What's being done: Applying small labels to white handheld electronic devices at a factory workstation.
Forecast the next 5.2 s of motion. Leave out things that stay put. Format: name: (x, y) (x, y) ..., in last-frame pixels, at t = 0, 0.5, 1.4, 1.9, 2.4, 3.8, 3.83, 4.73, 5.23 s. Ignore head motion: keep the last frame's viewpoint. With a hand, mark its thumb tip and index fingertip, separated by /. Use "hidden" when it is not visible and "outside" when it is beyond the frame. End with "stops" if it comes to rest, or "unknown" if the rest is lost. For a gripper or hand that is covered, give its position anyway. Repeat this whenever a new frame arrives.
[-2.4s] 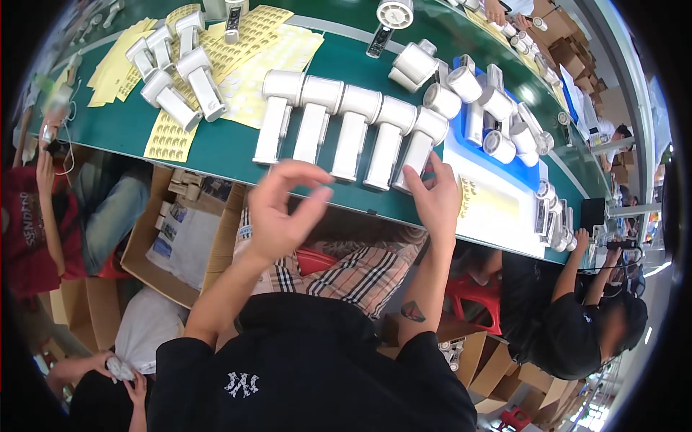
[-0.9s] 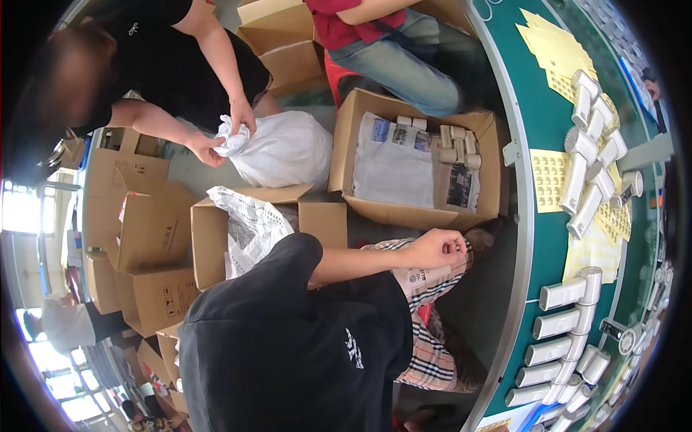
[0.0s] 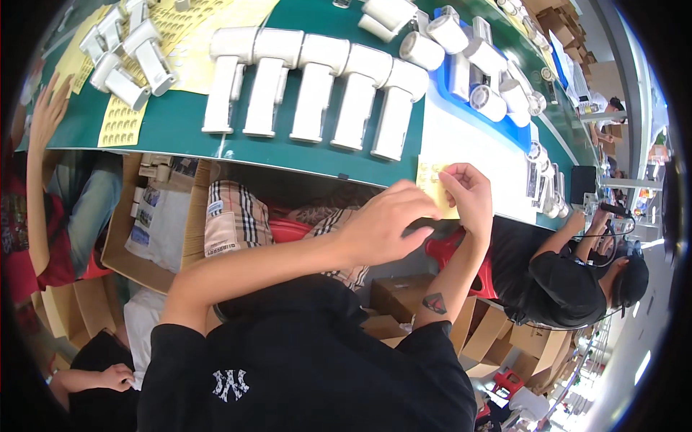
small clear transfer tape piece: hidden hidden (399, 150) (397, 150) (395, 149) (398, 138) (397, 139) (455, 163) (431, 160)
left hand: (424, 233)/(431, 218) (413, 220)/(431, 185) (415, 228)/(431, 200) (417, 229)/(428, 198) (417, 229)/(429, 196) (413, 228)/(432, 196) (415, 228)/(432, 195) (417, 226)/(437, 198) (414, 225)/(434, 201)
right hand: (443, 174)/(444, 174) (439, 178)/(441, 178) (404, 150)/(407, 149) unknown

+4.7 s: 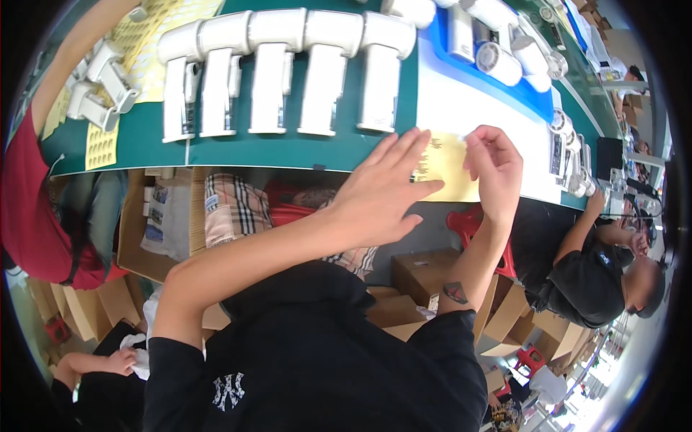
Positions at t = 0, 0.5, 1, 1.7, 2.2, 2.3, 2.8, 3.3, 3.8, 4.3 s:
small clear transfer tape piece: (463, 138) (435, 134) (454, 138) (334, 114) (333, 114) (333, 114) (337, 111) (449, 135) (429, 131) (444, 137)
left hand: (419, 214)/(442, 181) (415, 213)/(439, 185) (419, 213)/(441, 180) (436, 202)/(436, 179) (431, 201)/(436, 178) (433, 201)/(437, 177) (438, 203)/(443, 175) (418, 207)/(443, 172) (418, 202)/(443, 172) (418, 201)/(439, 167)
right hand: (469, 138)/(470, 134) (442, 135)/(443, 133) (460, 142)/(458, 136) (342, 110)/(347, 108) unknown

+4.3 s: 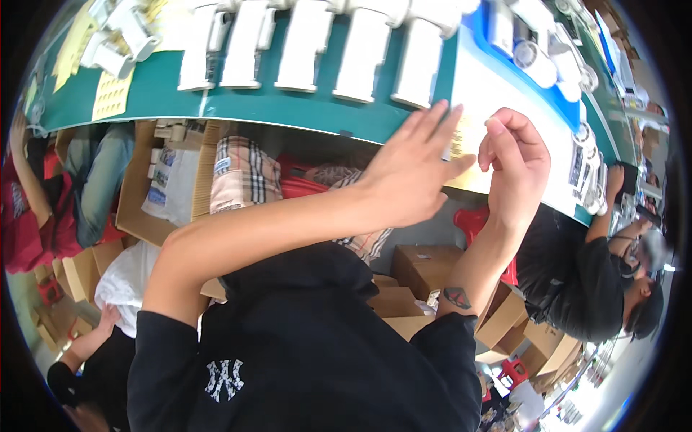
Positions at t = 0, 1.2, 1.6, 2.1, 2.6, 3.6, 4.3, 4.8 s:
small clear transfer tape piece: (482, 122) (323, 70) (321, 69) (343, 48) (479, 133) hidden (265, 66) (269, 64)
left hand: (443, 187)/(469, 155) (467, 197)/(486, 163) (465, 193)/(483, 167) (460, 199)/(482, 164) (438, 192)/(475, 162) (442, 189)/(470, 154) (476, 181)/(488, 161) (479, 177)/(486, 162)
right hand: (484, 121)/(482, 115) (328, 63)/(338, 66) (330, 66)/(337, 68) (351, 51)/(356, 52) (488, 130)/(487, 127) (484, 121)/(482, 115) (271, 58)/(283, 60) (272, 59)/(286, 59)

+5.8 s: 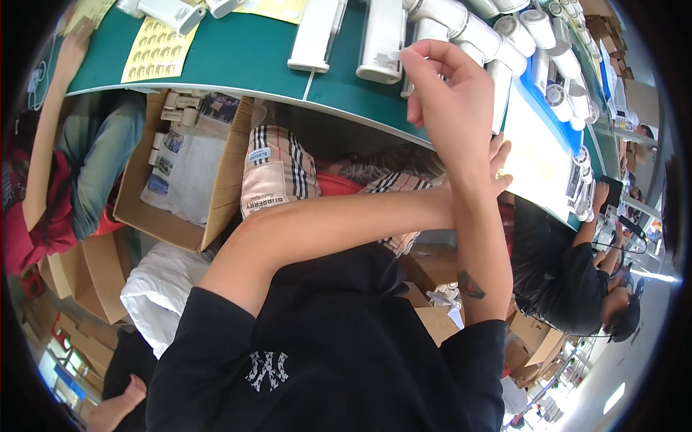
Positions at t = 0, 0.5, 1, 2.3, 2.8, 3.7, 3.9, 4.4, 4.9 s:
small clear transfer tape piece: (396, 55) (542, 147) (503, 144) (333, 50) (335, 50) (324, 50) (320, 50) (541, 165) hidden
left hand: (492, 196)/(509, 175) (480, 202)/(510, 177) (484, 200)/(511, 181) (501, 198)/(509, 175) (507, 194)/(505, 177) (500, 196)/(504, 177) (501, 194)/(508, 176) (484, 202)/(507, 179) (483, 202)/(508, 181)
right hand: (408, 58)/(406, 60) (541, 146)/(540, 143) (509, 148)/(505, 147) (346, 43)/(347, 51) (346, 43)/(349, 49) (337, 51)/(342, 47) (343, 48)/(349, 43) (542, 166)/(540, 163) (507, 156)/(504, 155)

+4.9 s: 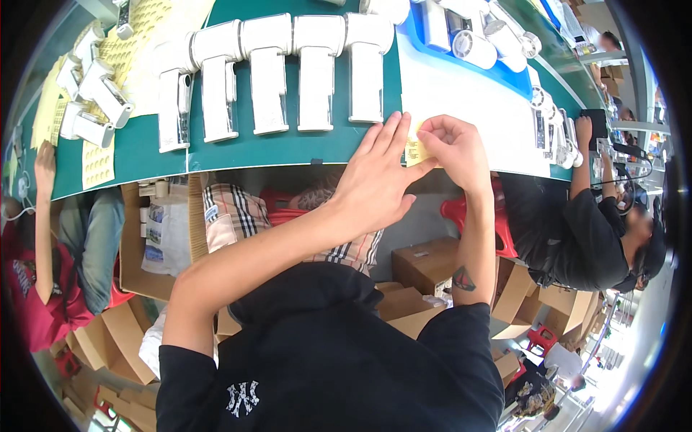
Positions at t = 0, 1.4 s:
left hand: (411, 193)/(433, 159) (157, 244)/(156, 236)
right hand: (423, 133)/(421, 133) (344, 80)/(366, 61)

